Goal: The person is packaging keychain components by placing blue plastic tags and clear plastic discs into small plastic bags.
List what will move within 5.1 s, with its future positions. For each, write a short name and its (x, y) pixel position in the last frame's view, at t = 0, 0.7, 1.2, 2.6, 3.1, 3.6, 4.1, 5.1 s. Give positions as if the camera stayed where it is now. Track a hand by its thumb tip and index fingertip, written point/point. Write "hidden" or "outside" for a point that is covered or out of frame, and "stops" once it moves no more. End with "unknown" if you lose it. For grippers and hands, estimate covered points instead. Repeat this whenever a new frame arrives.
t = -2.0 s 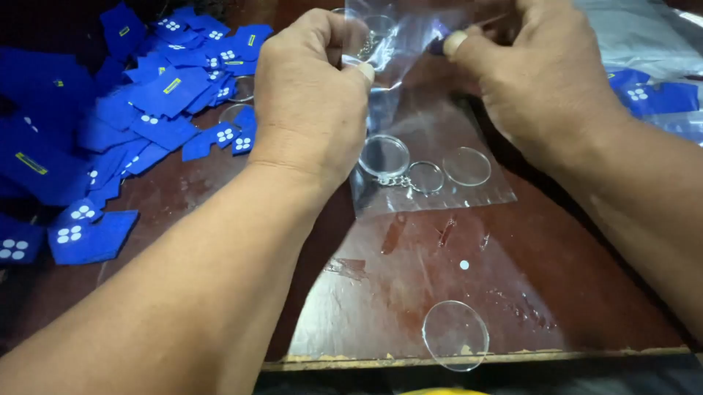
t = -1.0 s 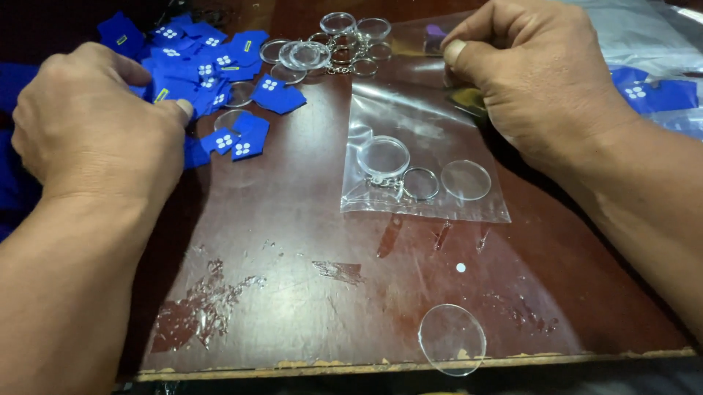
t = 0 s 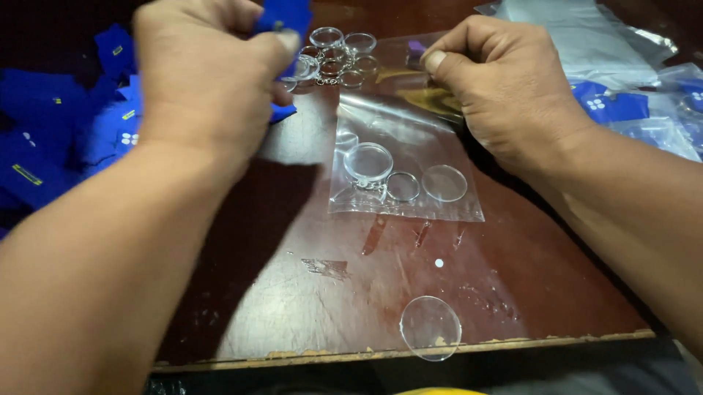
clear plastic bag with keychain and disc: (402, 134) (404, 132) (407, 143) (408, 151) (407, 152) (399, 154) (407, 143) (398, 139)
blue tag with yellow label: (285, 22) (360, 49) (365, 64) (431, 33) (436, 36) (402, 74) (425, 44) (412, 32)
left hand: (297, 32)/(278, 27) (348, 55)/(334, 65) (353, 71)/(347, 84) (338, 83)/(366, 49) (349, 73)/(356, 60) (335, 60)/(334, 45) (352, 59)/(346, 70) (349, 57)/(347, 62)
right hand: (428, 58)/(427, 70) (429, 61)/(423, 63) (426, 67)/(423, 47) (454, 53)/(449, 22) (462, 36)/(459, 46) (424, 70)/(416, 73) (447, 40)/(449, 47) (439, 26)/(440, 33)

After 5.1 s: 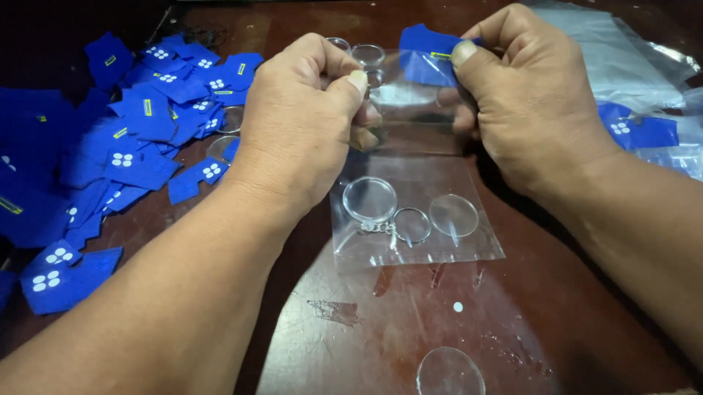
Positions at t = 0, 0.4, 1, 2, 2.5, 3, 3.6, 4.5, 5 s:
clear plastic bag with keychain and disc: (411, 165) (420, 175) (416, 183) (401, 168) (400, 165) (399, 167) (396, 169) (398, 169) (386, 163)
blue tag with yellow label: (433, 56) (450, 55) (469, 40) (432, 29) (409, 43) (410, 52) (404, 55) (391, 115) (388, 124)
left hand: (360, 78)/(360, 85) (366, 89)/(372, 98) (363, 106)/(375, 102) (366, 89)/(360, 101) (358, 83)/(359, 80) (354, 81)/(358, 86) (358, 85)/(364, 92) (355, 77)/(354, 88) (348, 85)/(343, 76)
right hand: (458, 45)/(459, 54) (474, 42)/(481, 50) (485, 51)/(496, 40) (448, 26)/(452, 26) (429, 37)/(442, 46) (426, 59)/(432, 48) (423, 68)/(427, 57) (442, 65)/(436, 43) (405, 124)/(398, 114)

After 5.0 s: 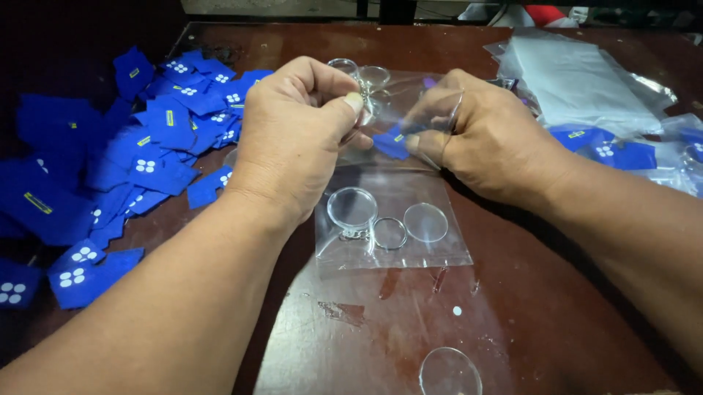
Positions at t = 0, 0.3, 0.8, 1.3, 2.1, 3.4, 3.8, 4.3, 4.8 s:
clear plastic bag with keychain and disc: (391, 178) (387, 179) (391, 178) (394, 181) (400, 191) stops
blue tag with yellow label: (393, 142) (397, 140) (465, 98) (473, 89) (474, 83) (451, 78) (456, 72) (460, 66) (450, 74)
left hand: (359, 106)/(355, 98) (360, 108)/(358, 99) (364, 110)/(362, 100) (367, 118)/(370, 106) (374, 116)/(377, 112) (373, 105)/(381, 116) (377, 109)/(382, 121) (376, 105)/(379, 118) (373, 101)/(376, 118)
right hand: (409, 142)/(402, 133) (413, 141)/(401, 117) (462, 126)/(464, 105) (469, 101)/(477, 103) (475, 98)/(471, 94) (437, 112)/(438, 99) (446, 99)/(451, 103) (449, 94)/(453, 100) (441, 106)/(447, 112)

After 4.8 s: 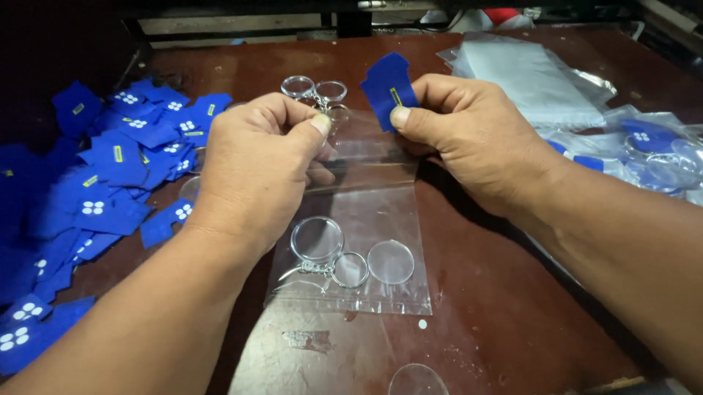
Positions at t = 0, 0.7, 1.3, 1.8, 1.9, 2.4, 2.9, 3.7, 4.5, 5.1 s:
clear plastic bag with keychain and disc: (356, 211) (355, 210) (352, 203) (351, 204) (350, 204) (351, 203) (351, 203) (350, 201) (353, 201) (352, 194)
blue tag with yellow label: (390, 91) (391, 70) (380, 36) (370, 51) (365, 67) (374, 54) (369, 99) (367, 99) (378, 72) (384, 61)
left hand: (322, 121)/(327, 138) (321, 117)/(323, 132) (313, 121)/(316, 125) (312, 121)/(315, 123) (312, 121)/(315, 121) (314, 117)/(318, 126) (313, 116)/(316, 125) (315, 115)/(316, 124) (315, 116)/(317, 129) (310, 121)/(311, 113)
right hand: (391, 119)/(396, 126) (391, 101)/(387, 104) (375, 66)/(378, 70) (369, 88)/(378, 89) (368, 98)/(373, 106) (375, 79)/(382, 90) (375, 84)/(366, 89) (365, 115)/(363, 99) (371, 91)/(367, 103) (392, 69)/(380, 59)

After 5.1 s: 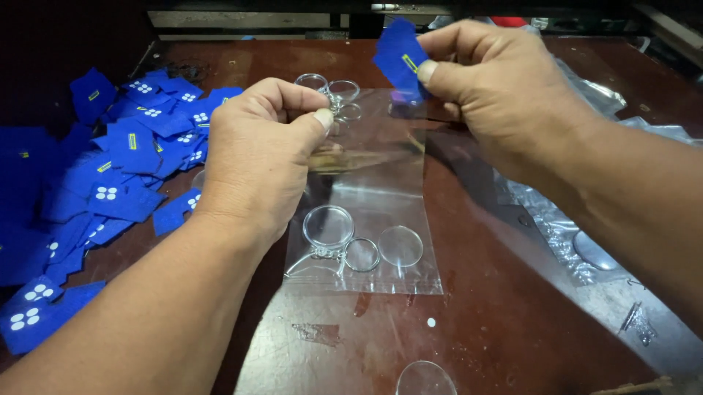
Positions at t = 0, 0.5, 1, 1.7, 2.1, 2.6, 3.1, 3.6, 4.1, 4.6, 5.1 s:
blue tag with yellow label: (402, 60) (392, 90) (392, 84) (392, 93) (394, 92) (396, 102) (364, 149) (364, 149) (387, 148) (396, 133) (394, 123)
left hand: (326, 116)/(328, 109) (335, 116)/(334, 122) (334, 116)/(335, 125) (334, 115)/(335, 124) (333, 115)/(334, 124) (332, 109)/(330, 126) (330, 109)/(331, 123) (319, 111)/(320, 120) stops
right hand: (410, 69)/(399, 58) (404, 83)/(392, 82) (406, 70)/(393, 73) (406, 81)/(392, 82) (407, 81)/(395, 80) (410, 83)/(403, 74) (446, 87)/(430, 87) (396, 155)/(377, 146) (396, 150)/(402, 151) (415, 140)/(401, 127) (413, 135)/(417, 140)

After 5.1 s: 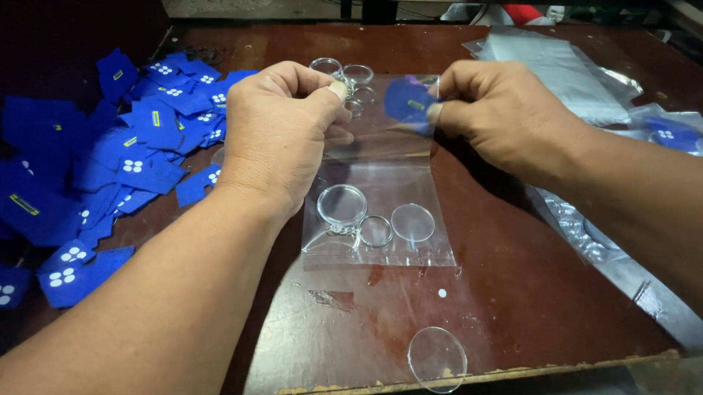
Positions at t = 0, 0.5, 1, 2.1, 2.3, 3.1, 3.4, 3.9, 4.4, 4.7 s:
blue tag with yellow label: (410, 104) (412, 20) (381, 80) (394, 67) (396, 63) (401, 43) (409, 54) (434, 49) (417, 53) (424, 47)
left hand: (340, 90)/(341, 101) (344, 92)/(343, 105) (346, 90)/(342, 102) (346, 92)/(345, 106) (345, 94)/(346, 106) (345, 97)/(344, 106) (347, 92)/(348, 105) (348, 96)/(349, 105) (350, 103)/(351, 114) (351, 104)/(348, 114)
right hand: (428, 116)/(431, 121) (427, 14)/(417, 27) (401, 86)/(398, 87) (408, 78)/(409, 72) (408, 77)/(411, 75) (416, 59)/(410, 57) (422, 66)/(422, 74) (442, 62)/(447, 60) (432, 58)/(437, 66) (431, 63)/(441, 63)

